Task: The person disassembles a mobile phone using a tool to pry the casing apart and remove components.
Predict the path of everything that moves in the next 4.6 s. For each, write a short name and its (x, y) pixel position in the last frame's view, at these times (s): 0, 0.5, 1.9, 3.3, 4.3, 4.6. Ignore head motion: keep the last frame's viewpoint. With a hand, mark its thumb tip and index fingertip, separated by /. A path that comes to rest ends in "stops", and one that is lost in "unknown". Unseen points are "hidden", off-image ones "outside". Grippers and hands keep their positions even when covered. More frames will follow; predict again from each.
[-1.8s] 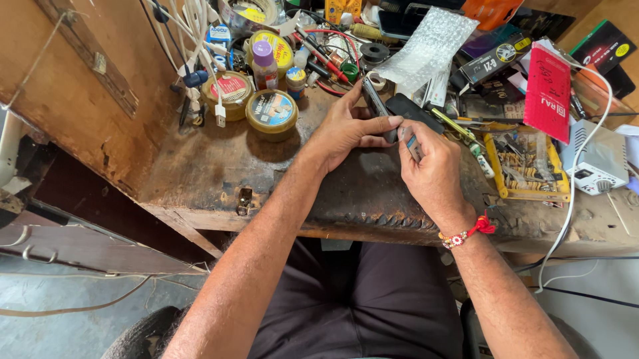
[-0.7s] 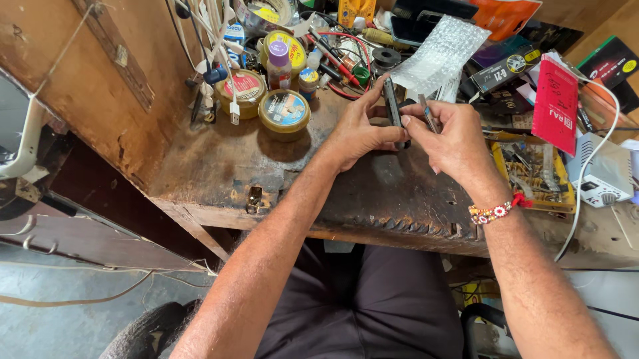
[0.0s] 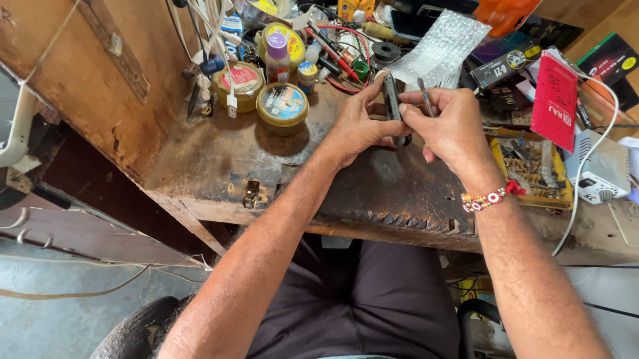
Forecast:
black phone front cover with keypad: (396, 108) (398, 107) (414, 97) (437, 94) (438, 113) (438, 113)
metal pry tool with blue band: (426, 100) (424, 95) (426, 133) (451, 122) (475, 123) (425, 127)
left hand: (403, 129)/(388, 74) (405, 132)/(395, 77) (402, 125)/(389, 67) (400, 119)/(392, 69) (380, 107)/(384, 84) (379, 109)/(383, 84)
right hand: (403, 108)/(400, 102) (401, 95)/(399, 74) (403, 126)/(404, 111) (438, 113)/(427, 102) (457, 115)/(457, 116) (400, 124)/(399, 135)

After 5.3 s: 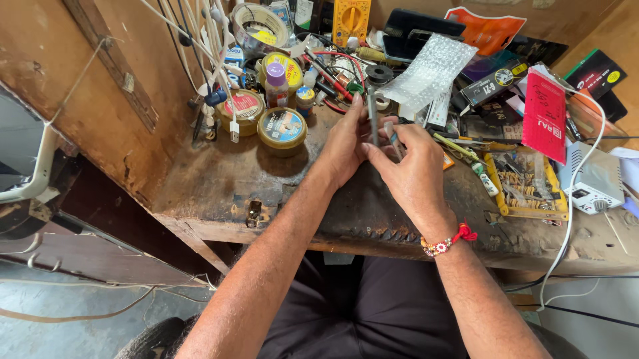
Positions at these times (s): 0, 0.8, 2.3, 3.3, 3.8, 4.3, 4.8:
phone body with blue circuit board: (372, 118) (366, 125) (387, 135) (387, 129) (386, 129) (395, 126) (394, 130)
gray phone rear housing: (372, 118) (367, 126) (388, 136) (388, 130) (387, 129) (396, 127) (396, 130)
metal pry tool with blue band: (394, 141) (390, 154) (425, 137) (425, 137) (425, 137) hidden hidden
yellow-green precision screwdriver: (455, 147) (455, 147) (455, 147) (452, 163) (441, 161) (469, 131) (454, 133)
left hand: (354, 97)/(385, 109) (352, 96)/(374, 88) (376, 106)/(381, 110) (388, 119)/(394, 114) (383, 115)/(391, 111) (389, 116)/(401, 104) (394, 122)/(400, 109)
right hand: (368, 147)/(388, 139) (389, 163)/(376, 129) (450, 155)/(452, 142) (463, 149)/(464, 148) (441, 170)/(449, 163) (443, 128)/(443, 128) (423, 131)/(428, 131)

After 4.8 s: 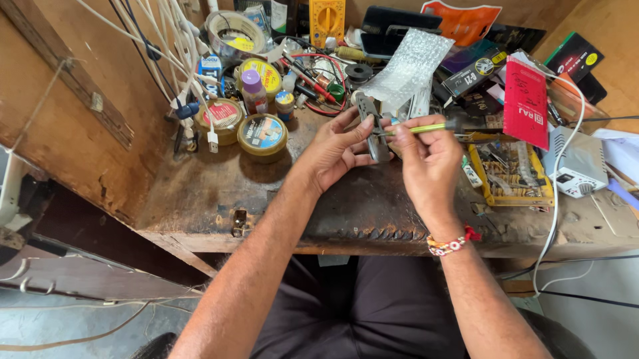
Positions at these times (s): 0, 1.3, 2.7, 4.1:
phone body with blue circuit board: (371, 127) (373, 113) (361, 125) (361, 117)
gray phone rear housing: (373, 127) (377, 113) (400, 120) (407, 129)
yellow-green precision screwdriver: (424, 129) (408, 135) (433, 138) (438, 157)
left hand: (370, 120)/(376, 106) (371, 133)/(361, 94) (366, 135)/(367, 103) (359, 125)/(360, 98)
right hand: (398, 127)/(403, 126) (390, 137)/(391, 148) (401, 146)/(417, 144) (434, 131)/(433, 151)

